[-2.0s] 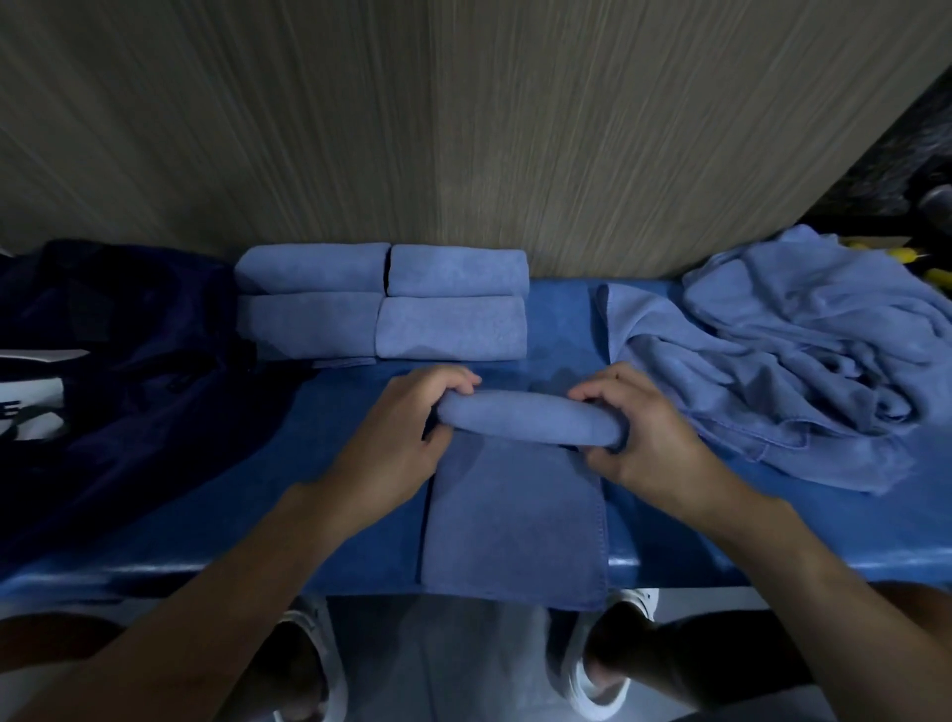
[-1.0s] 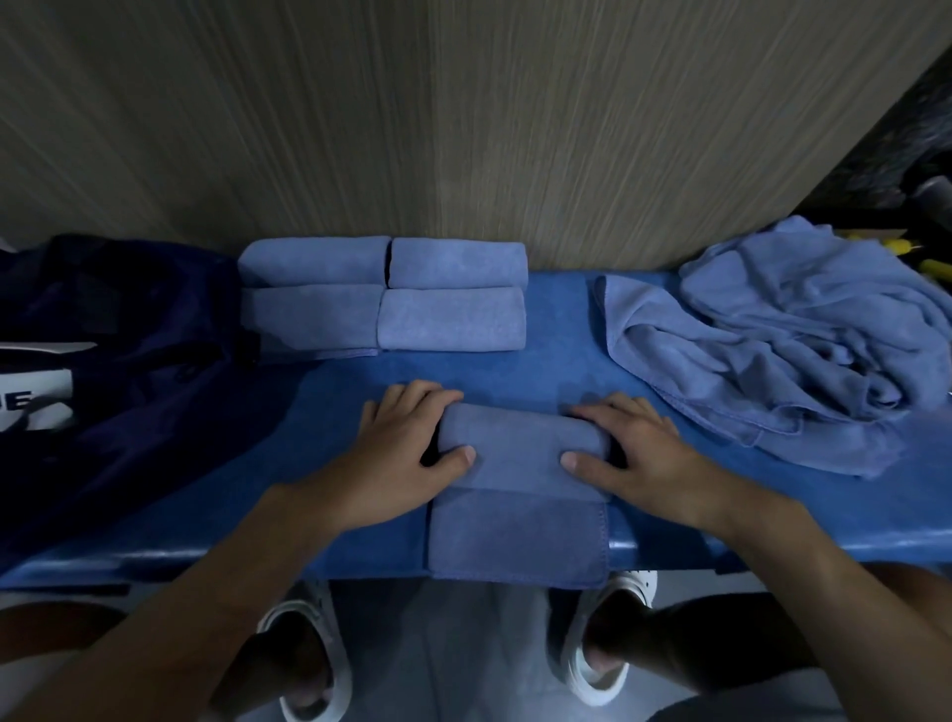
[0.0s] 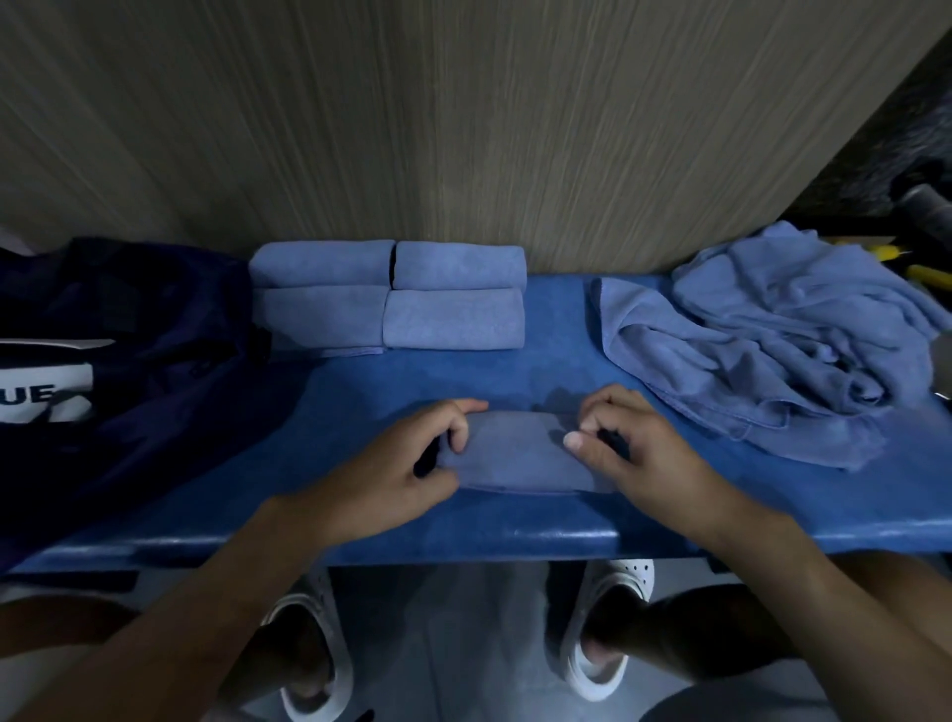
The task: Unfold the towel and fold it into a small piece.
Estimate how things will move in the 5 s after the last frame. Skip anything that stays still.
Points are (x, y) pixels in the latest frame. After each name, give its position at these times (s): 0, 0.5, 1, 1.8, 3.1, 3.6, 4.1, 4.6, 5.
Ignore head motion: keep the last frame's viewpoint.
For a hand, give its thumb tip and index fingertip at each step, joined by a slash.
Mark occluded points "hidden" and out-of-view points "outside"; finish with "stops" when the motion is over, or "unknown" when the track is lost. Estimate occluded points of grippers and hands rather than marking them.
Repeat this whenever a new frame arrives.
blue microfiber towel: (524, 451) (524, 463) (490, 392) (340, 270) (299, 264) stops
blue microfiber towel: hidden hidden hidden hidden (828, 261) (845, 256) (861, 196) (550, 402) (540, 432)
left hand: (454, 471)/(454, 456) (479, 476)/(454, 437) (425, 399)/(403, 360) (269, 249)/(269, 226) (774, 286)/(754, 262) (815, 247)/(819, 252) (899, 76)/(876, 36) (474, 277)/(483, 288) (458, 349)/(463, 356)
right hand: (564, 440)/(587, 450) (555, 478)/(570, 434) (526, 414)/(539, 374) (335, 247)/(370, 272) (847, 301)/(858, 282) (867, 261)/(867, 262) (945, 79)/(943, 89) (612, 327)/(632, 330) (576, 385)/(577, 341)

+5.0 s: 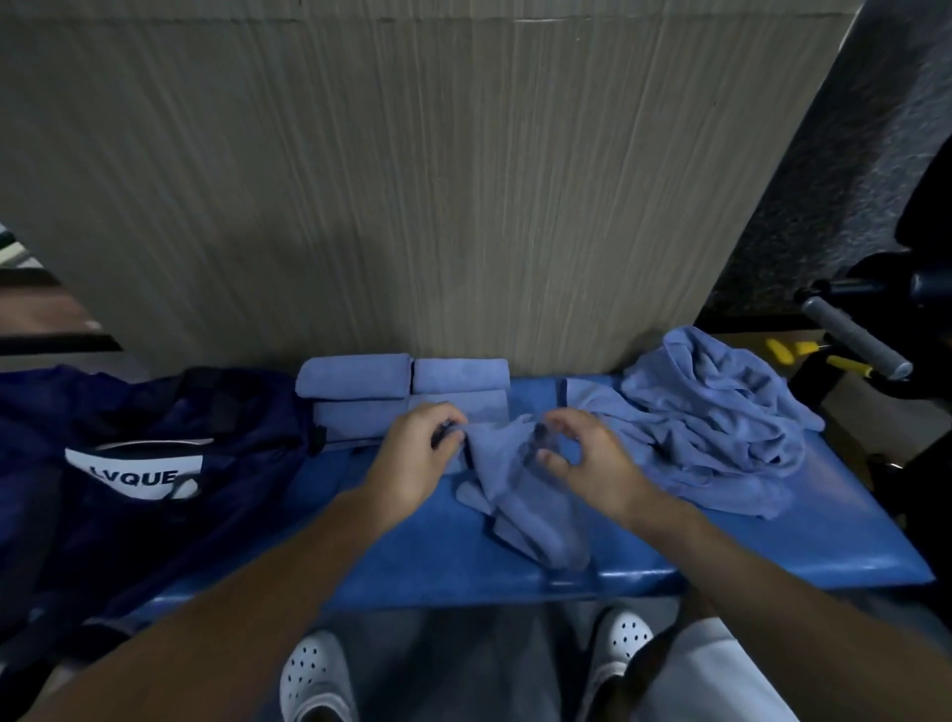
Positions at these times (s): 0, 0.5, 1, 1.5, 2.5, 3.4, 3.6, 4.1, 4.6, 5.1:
blue microfiber towel: (518, 488) (518, 427) (493, 424) (500, 460) (510, 443) (514, 464) (494, 428) (485, 412) (478, 415) (487, 376)
left hand: (458, 431)/(462, 435) (475, 351)/(482, 333) (467, 329)/(464, 342) (458, 417)/(446, 423) (484, 359)/(480, 376) (470, 349)/(485, 339) (394, 326)/(411, 309) (340, 314)/(353, 293) (344, 282)/(347, 266) (332, 257)/(328, 222)
right hand: (542, 454)/(541, 423) (554, 354)/(539, 352) (553, 358)/(551, 347) (533, 503)/(552, 507) (542, 409)/(552, 389) (559, 382)/(571, 358) (613, 363)/(622, 345) (640, 339)/(646, 329) (646, 306)/(637, 302) (667, 273)/(673, 268)

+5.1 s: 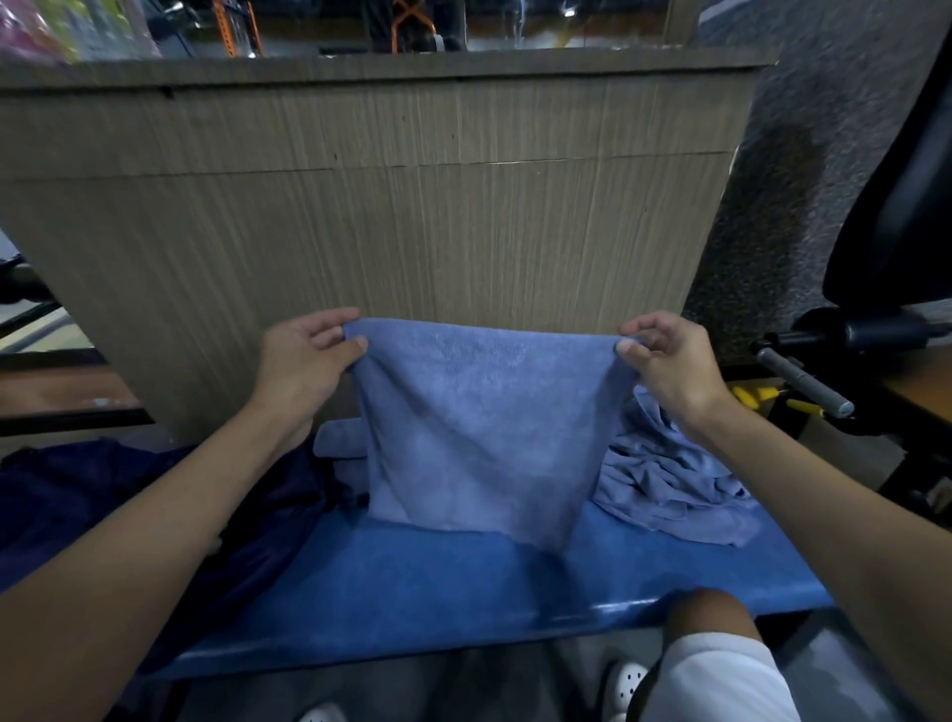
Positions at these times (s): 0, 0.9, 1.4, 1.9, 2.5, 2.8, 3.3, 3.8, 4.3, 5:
blue microfiber towel: (483, 427) (497, 439) (491, 422) (493, 428) (492, 501) (497, 549) (494, 566) (493, 572) (500, 572) (514, 578)
left hand: (360, 339)/(358, 314) (358, 362)/(353, 340) (337, 342)/(345, 336) (349, 339)/(351, 335) (368, 503)/(371, 500) (365, 596)/(374, 595) (401, 515)/(401, 507) (425, 507)/(419, 493) (433, 522)/(427, 521) (436, 517)/(432, 522)
right hand: (617, 341)/(620, 337) (630, 344)/(626, 349) (626, 328)/(629, 333) (628, 330)/(630, 334) (619, 503)/(634, 515) (613, 574)/(623, 587) (567, 507)/(560, 510) (545, 501)/(538, 479) (559, 520)/(571, 515) (591, 525)/(599, 530)

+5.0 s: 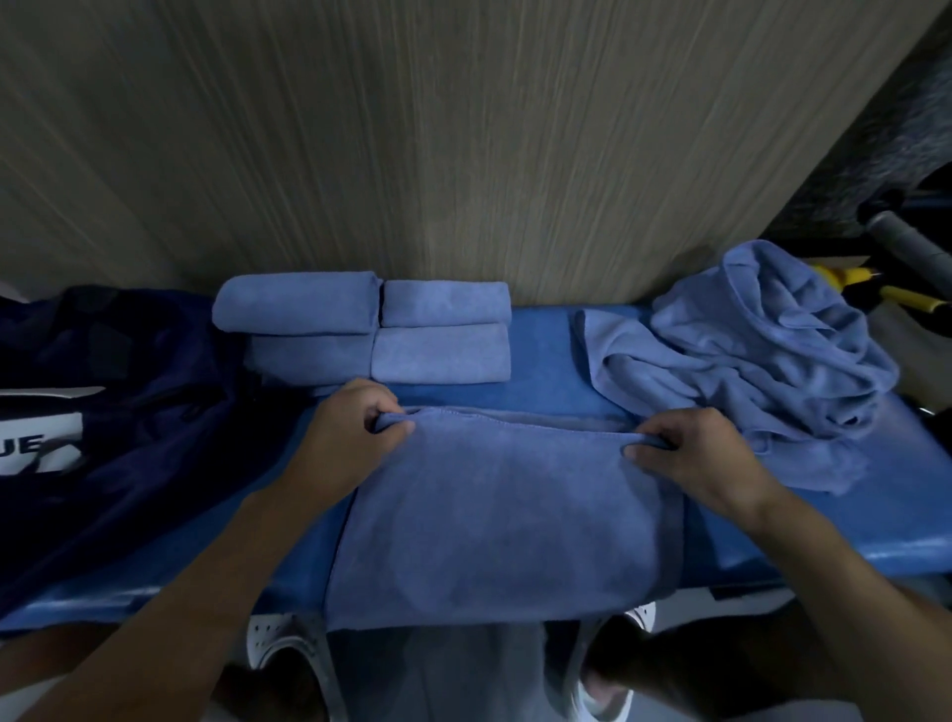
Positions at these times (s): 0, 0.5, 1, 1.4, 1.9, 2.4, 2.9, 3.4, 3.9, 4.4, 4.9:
blue microfiber towel: (512, 514) (521, 506) (565, 523) (593, 467) (607, 534) (589, 487) (614, 520) (609, 435) (621, 466) (643, 393) (635, 435)
left hand: (405, 427)/(398, 435) (398, 408)/(378, 410) (351, 396)/(312, 390) (301, 285)/(247, 272) (249, 248)/(187, 265) (204, 192)/(156, 214) (164, 140)/(157, 123) (37, 6)/outside (84, 39)/outside (88, 30)/(75, 24) (130, 105)/(91, 112)
right hand: (627, 452)/(642, 463) (651, 401)/(666, 414) (784, 333)/(809, 343) (922, 276)/outside outside outside outside outside outside outside outside

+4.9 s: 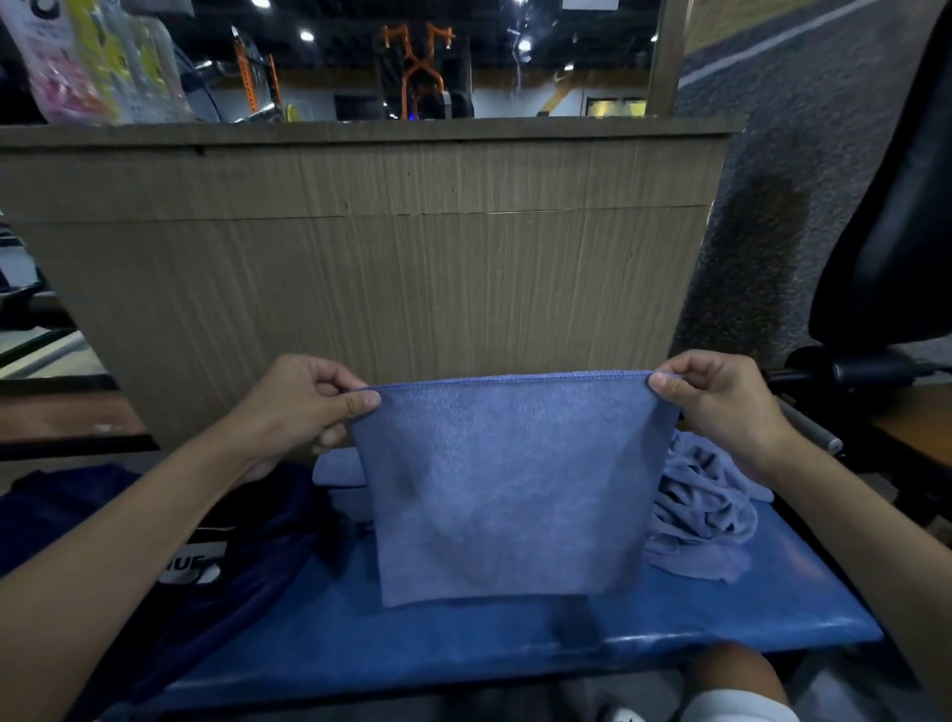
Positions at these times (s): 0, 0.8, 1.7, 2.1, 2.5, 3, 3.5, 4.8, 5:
blue microfiber towel: (513, 485) (497, 448) (502, 615) (497, 612) (496, 608) (494, 598) (488, 593) (483, 614) (486, 616)
left hand: (374, 401)/(366, 405) (376, 373)/(381, 378) (379, 610)/(375, 617) (387, 577)/(381, 592) (387, 565)/(374, 583) (394, 553)/(390, 564) (401, 561)/(410, 539) (462, 582)/(450, 551) (467, 609)/(453, 573)
right hand: (651, 376)/(653, 387) (628, 366)/(624, 375) (623, 591)/(628, 608) (587, 555)/(588, 562) (577, 541)/(574, 545) (577, 538)/(581, 550) (564, 544)/(565, 533) (547, 578)/(579, 546) (547, 580)/(585, 549)

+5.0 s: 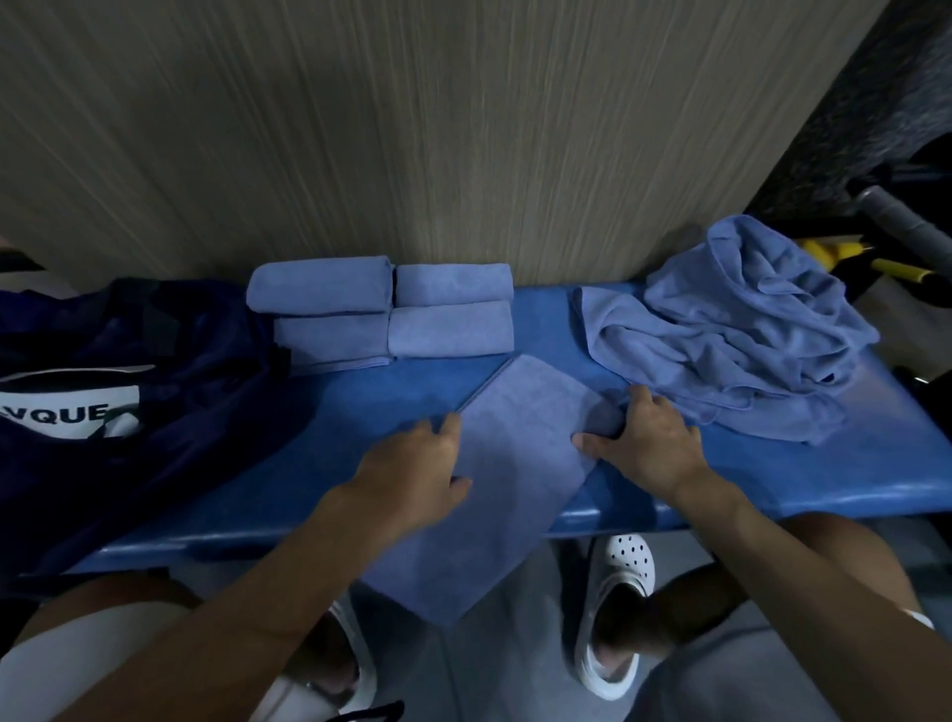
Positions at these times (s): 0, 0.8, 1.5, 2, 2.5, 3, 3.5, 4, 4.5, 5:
blue microfiber towel: (494, 479) (512, 464) (509, 456) (514, 476) (514, 479) (514, 481) (515, 480) (514, 463) (519, 465) (518, 473)
left hand: (471, 473)/(451, 427) (485, 405)/(462, 407) (468, 384)/(461, 379) (451, 417)/(458, 416) (445, 420)/(458, 440) (454, 431)/(457, 457) (476, 448)/(464, 421) (483, 421)/(472, 374) (481, 444)/(490, 397) (479, 432)/(479, 399)
right hand: (574, 437)/(625, 399) (558, 414)/(584, 360) (554, 406)/(557, 397) (582, 417)/(570, 407) (589, 433)/(574, 443) (551, 435)/(581, 462) (557, 473)/(563, 428) (551, 423)/(549, 376) (583, 436)/(568, 406) (558, 441)/(569, 422)

